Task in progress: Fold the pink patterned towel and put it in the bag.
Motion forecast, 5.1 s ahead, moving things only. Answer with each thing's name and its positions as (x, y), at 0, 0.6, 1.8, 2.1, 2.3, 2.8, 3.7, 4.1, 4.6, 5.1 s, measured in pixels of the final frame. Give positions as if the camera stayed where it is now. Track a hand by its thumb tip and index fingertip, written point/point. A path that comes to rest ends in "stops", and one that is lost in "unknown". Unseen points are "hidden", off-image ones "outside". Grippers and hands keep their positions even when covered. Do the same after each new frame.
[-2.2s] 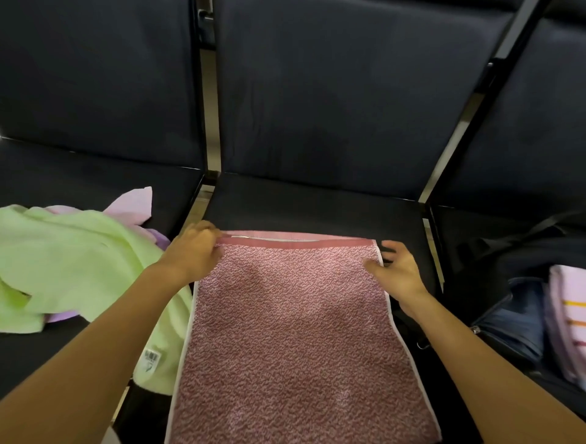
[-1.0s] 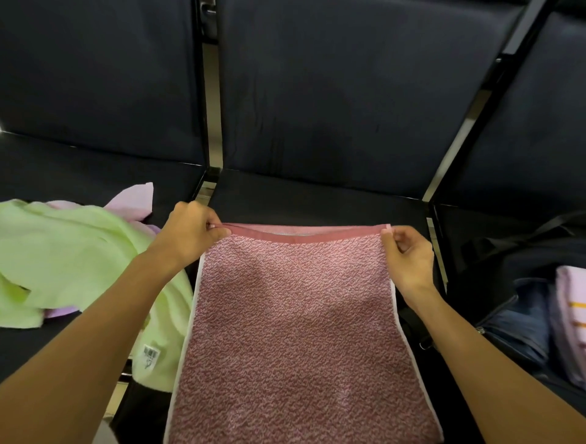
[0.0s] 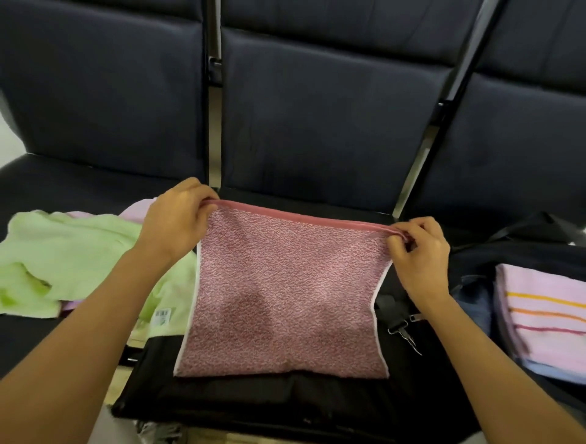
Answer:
pink patterned towel: (286, 295) (328, 246) (315, 317) (315, 319) (315, 319) (310, 345) (313, 326) (313, 294) (327, 295) (318, 298)
left hand: (212, 202)/(216, 201) (185, 201)/(188, 172) (189, 186)/(187, 190) (220, 193)/(221, 202) (246, 199)/(246, 211) (309, 223)/(309, 222) (330, 235)/(337, 229) (300, 244)/(291, 192) (293, 226)/(295, 214) (276, 189)/(293, 195)
right hand: (398, 235)/(391, 230) (498, 232)/(502, 211) (478, 233)/(471, 266) (449, 228)/(430, 254) (421, 223)/(399, 231) (331, 230)/(321, 224) (320, 240)/(324, 224) (356, 236)/(353, 220) (398, 227)/(405, 224) (392, 228)/(370, 230)

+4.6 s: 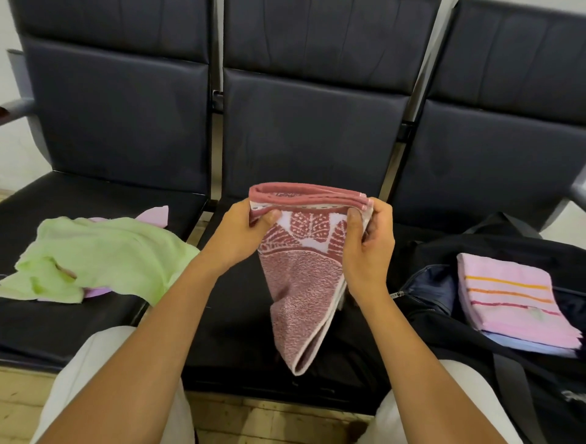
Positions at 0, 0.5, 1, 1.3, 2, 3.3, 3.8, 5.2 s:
pink patterned towel: (305, 261) (298, 263) (286, 263) (296, 268) (303, 280) (311, 255) (316, 256) (301, 255)
left hand: (279, 210)/(281, 203) (264, 178)/(278, 185) (248, 188)/(260, 201) (276, 202)/(289, 210) (276, 234)/(281, 237) (282, 227)/(292, 223) (281, 226)/(291, 222) (269, 222)/(275, 215)
right hand: (355, 206)/(358, 202) (352, 208)/(339, 213) (320, 238)/(303, 235) (332, 226)/(316, 223) (334, 240)/(324, 235) (342, 245)/(331, 235) (346, 240)/(335, 234) (345, 239)/(339, 228)

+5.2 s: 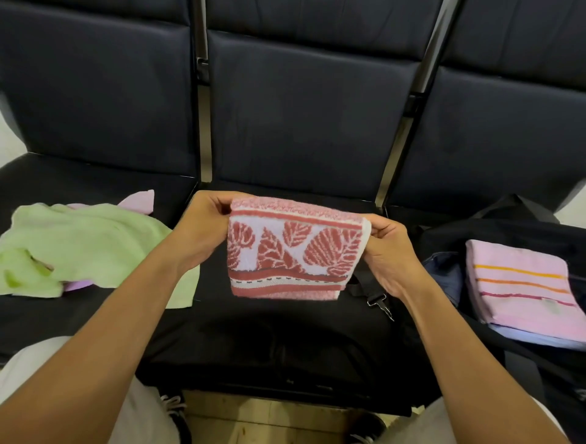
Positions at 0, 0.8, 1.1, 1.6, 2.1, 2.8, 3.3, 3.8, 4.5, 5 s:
pink patterned towel: (295, 247) (297, 235) (299, 237) (307, 234) (311, 239) (309, 226) (298, 232) (289, 233) (297, 245) (293, 277)
left hand: (257, 211)/(265, 203) (244, 187)/(255, 200) (239, 173)/(264, 185) (275, 213)/(268, 176) (281, 220)/(269, 177) (271, 204)/(267, 172) (272, 209)/(258, 171) (270, 213)/(262, 191) (275, 229)/(277, 214) (268, 227)/(269, 222)
right hand: (345, 228)/(338, 217) (356, 220)/(347, 209) (355, 220)/(345, 209) (364, 210)/(343, 208) (369, 207)/(341, 216) (363, 212)/(338, 208) (364, 204)/(324, 220) (325, 231)/(312, 227) (335, 217)/(324, 223) (319, 239)/(318, 239)

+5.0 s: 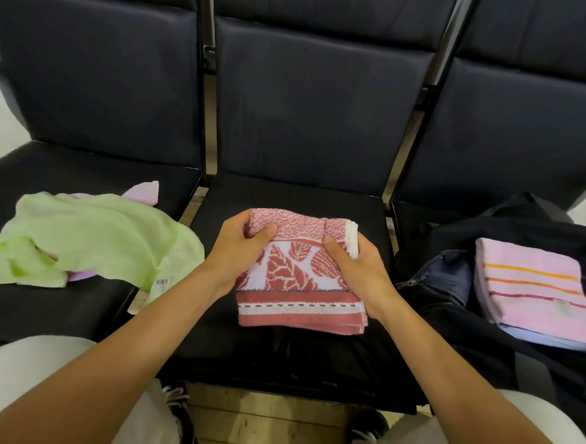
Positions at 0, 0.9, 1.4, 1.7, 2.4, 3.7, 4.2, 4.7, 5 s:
pink patterned towel: (300, 272) (292, 276) (305, 258) (330, 239) (445, 265) (484, 277) (484, 270) (522, 265) (522, 265)
left hand: (276, 221)/(276, 216) (258, 240)/(258, 236) (296, 255)/(286, 237) (322, 234)/(310, 213) (463, 262)/(457, 244) (514, 269)/(498, 263) (491, 262)/(481, 264) (393, 229)/(390, 249) (265, 228)/(262, 248)
right hand: (328, 234)/(326, 234) (323, 258)/(312, 254) (317, 260)/(326, 242) (362, 232)/(363, 225) (545, 272)/(540, 267) outside (571, 278)/(576, 272) (417, 230)/(412, 244) (277, 245)/(276, 259)

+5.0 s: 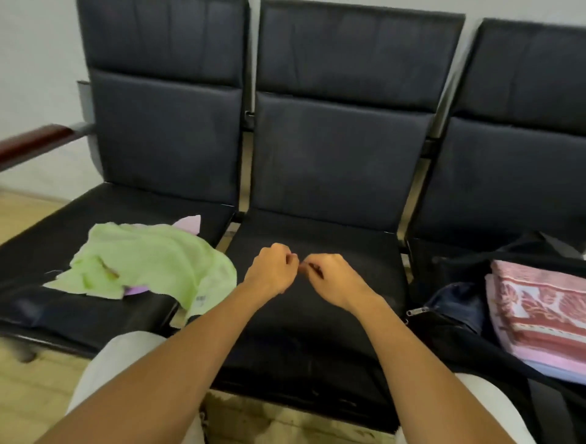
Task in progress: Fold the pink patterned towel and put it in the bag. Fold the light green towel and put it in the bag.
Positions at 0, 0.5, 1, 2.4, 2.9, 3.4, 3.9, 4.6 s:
light green towel: (146, 263) (142, 259) (136, 262) (274, 302) (255, 311) (281, 307) (293, 297) (427, 299)
left hand: (294, 252)/(291, 269) (214, 305)/(215, 289) (244, 274)/(248, 283) (308, 260)/(313, 264) (323, 296)/(330, 285) (268, 256)/(291, 267) (304, 185)/(283, 200) outside
right hand: (303, 267)/(302, 279) (235, 312)/(229, 299) (228, 299)/(232, 288) (358, 291)/(350, 262) (320, 298)/(323, 303) (373, 294)/(377, 298) (473, 204)/(465, 200) outside

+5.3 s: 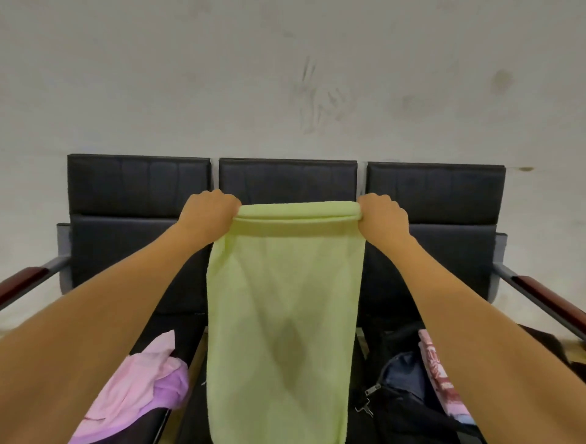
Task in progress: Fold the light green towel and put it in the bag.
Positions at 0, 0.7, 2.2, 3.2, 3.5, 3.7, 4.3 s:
light green towel: (284, 320) (277, 277) (273, 428) (272, 417) (271, 419) (270, 417) (271, 385)
left hand: (218, 211)/(222, 220) (227, 258)/(224, 263) (215, 423)/(217, 426) (223, 375)/(213, 381) (214, 376)/(215, 382) (214, 370)/(213, 382) (224, 352)/(226, 351)
right hand: (371, 215)/(365, 217) (348, 253)/(350, 258) (325, 412)/(327, 407) (320, 373)/(319, 374) (320, 377)/(325, 383) (322, 372)/(320, 378) (323, 352)/(319, 350)

